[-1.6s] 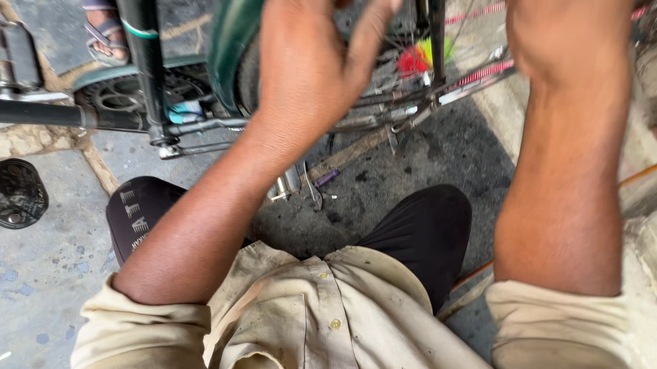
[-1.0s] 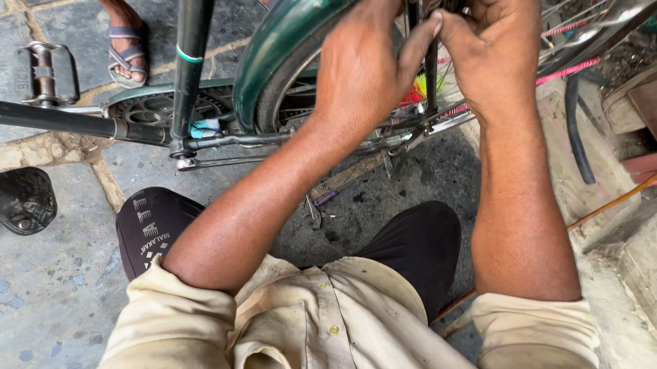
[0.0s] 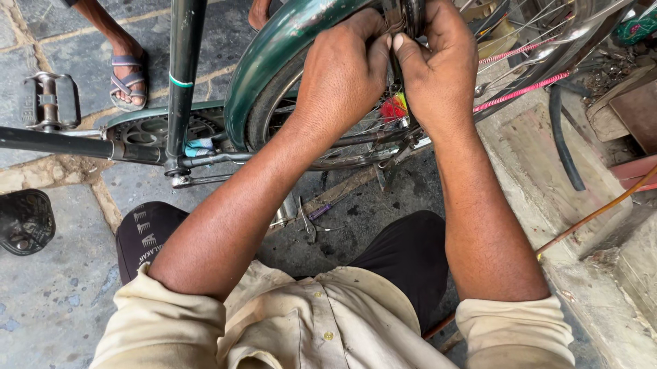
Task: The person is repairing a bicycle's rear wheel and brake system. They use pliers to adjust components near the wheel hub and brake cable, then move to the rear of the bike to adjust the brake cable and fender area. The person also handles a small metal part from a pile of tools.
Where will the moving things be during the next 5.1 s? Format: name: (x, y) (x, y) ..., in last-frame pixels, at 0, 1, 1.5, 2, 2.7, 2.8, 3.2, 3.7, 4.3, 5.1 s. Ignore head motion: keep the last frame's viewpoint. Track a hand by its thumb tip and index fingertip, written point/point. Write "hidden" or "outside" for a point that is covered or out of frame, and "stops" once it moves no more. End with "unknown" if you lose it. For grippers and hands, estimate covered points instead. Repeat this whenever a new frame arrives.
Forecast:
metal pliers: (307, 223) (307, 223) (307, 210) (350, 205) (398, 66) (396, 63) (391, 64) (392, 65) (391, 74) (383, 67)
right hand: (398, 37)/(403, 14) (330, 216)/(320, 211) (307, 229)/(301, 223) (341, 186)/(341, 188) (392, 101)/(392, 92) (388, 92)/(389, 84) (376, 82)/(377, 100) (371, 82)/(374, 99) (374, 89)/(369, 88) (363, 70)/(358, 94)

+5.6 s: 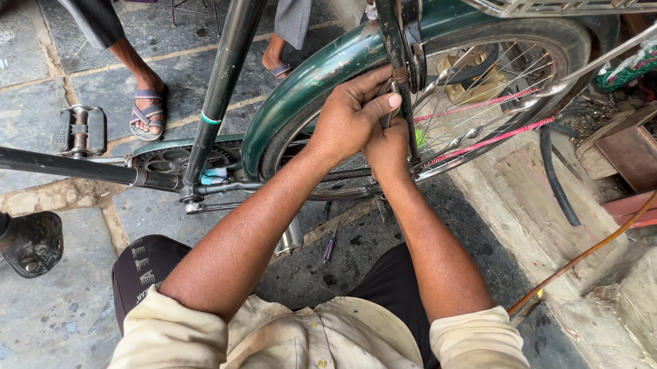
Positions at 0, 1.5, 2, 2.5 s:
metal pliers: (390, 111) (337, 246) (339, 295) (339, 295)
right hand: (368, 112)/(364, 123) (348, 255)/(353, 254) (311, 283)/(311, 277) (301, 231)/(301, 229)

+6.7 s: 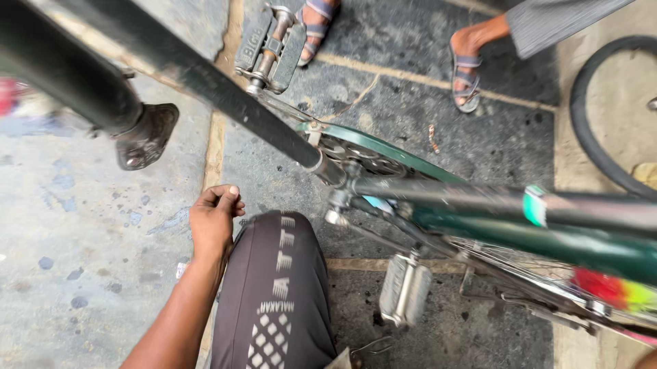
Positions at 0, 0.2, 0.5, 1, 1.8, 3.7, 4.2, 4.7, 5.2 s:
metal pliers: (368, 346) (368, 346) (368, 346) (368, 346) (368, 346) (352, 346) (596, 330) outside outside
left hand: (236, 188)/(237, 192) (281, 231)/(281, 232) outside/(529, 366) outside outside outside outside outside outside

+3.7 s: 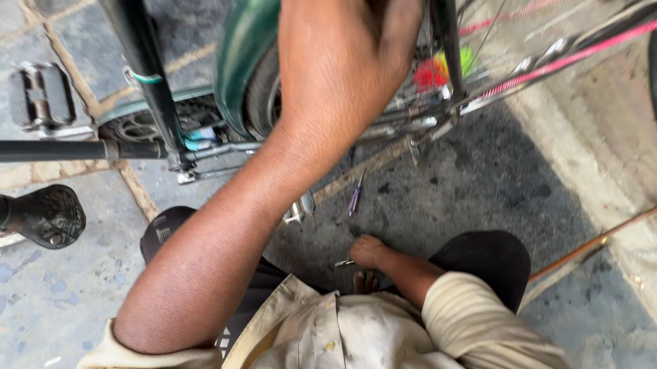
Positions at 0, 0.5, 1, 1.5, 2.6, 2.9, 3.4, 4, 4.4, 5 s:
metal pliers: (346, 262) (393, 113) (418, 34) (415, 22) (410, 52) (401, 19) (403, 10) (424, 29) (413, 31) (401, 25)
left hand: outside/(388, 3) outside outside/(389, 0) outside (388, 24)/outside (391, 23)/outside (386, 20)/outside (422, 23)/outside (426, 17)/outside (432, 31)/outside
right hand: (357, 258)/(356, 255) (390, 141)/(386, 127) (407, 64)/(410, 45) (398, 57)/(402, 60) (392, 80)/(385, 87) (386, 52)/(401, 35) (380, 28)/(385, 34) (393, 61)/(402, 87) (391, 53)/(384, 75) (384, 64)/(379, 64)

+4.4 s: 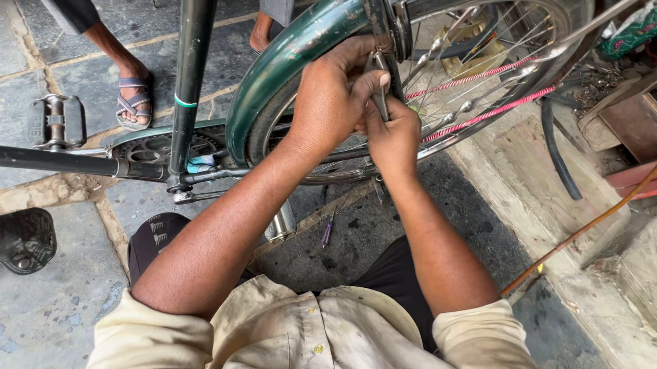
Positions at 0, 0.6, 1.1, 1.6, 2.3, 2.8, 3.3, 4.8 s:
metal pliers: (378, 87) (371, 84) (374, 77) (373, 72) (375, 69) (373, 86) (314, 233) (377, 169)
left hand: (386, 75)/(382, 38) (390, 83)/(384, 51) (395, 81)/(392, 47) (393, 78)/(389, 43) (394, 75)/(381, 43) (393, 82)/(376, 59) (352, 131)/(348, 128) (331, 135)/(337, 143)
right hand: (365, 97)/(360, 113) (360, 106)/(356, 108) (360, 112)/(351, 108) (358, 111)/(348, 105) (355, 105)/(350, 110) (360, 124)/(363, 110) (323, 243)/(322, 235) (372, 148)/(373, 152)

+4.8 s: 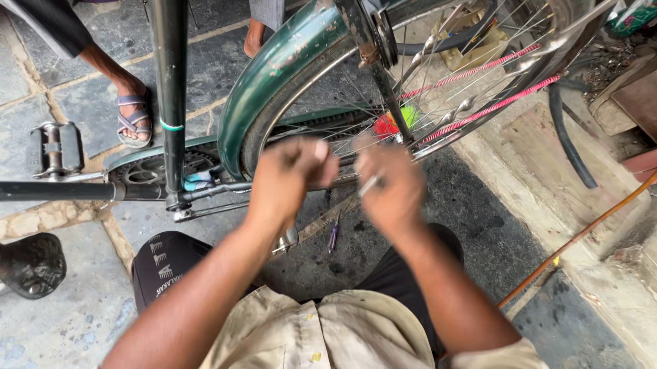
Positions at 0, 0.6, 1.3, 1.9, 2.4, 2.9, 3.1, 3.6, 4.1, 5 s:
metal pliers: (370, 182) (415, 73) (411, 74) (409, 79) (415, 80) (329, 147) (328, 119) (333, 103) (329, 97) (329, 96)
left hand: (321, 149)/(327, 156) (353, 59)/(365, 77) (364, 70)/(342, 77) (335, 66)/(342, 65) (342, 111)/(338, 106) (325, 180)/(326, 193) (314, 149)/(318, 175) (314, 118)/(313, 153) (303, 130)/(290, 127) (326, 121)/(310, 137)
right hand: (364, 161)/(364, 166) (378, 71)/(394, 54) (378, 74)/(392, 54) (385, 77)/(400, 48) (376, 86)/(403, 49) (322, 162)/(313, 156) (326, 131)/(312, 116) (333, 106)/(317, 97) (335, 112)/(314, 89) (336, 102)/(321, 91)

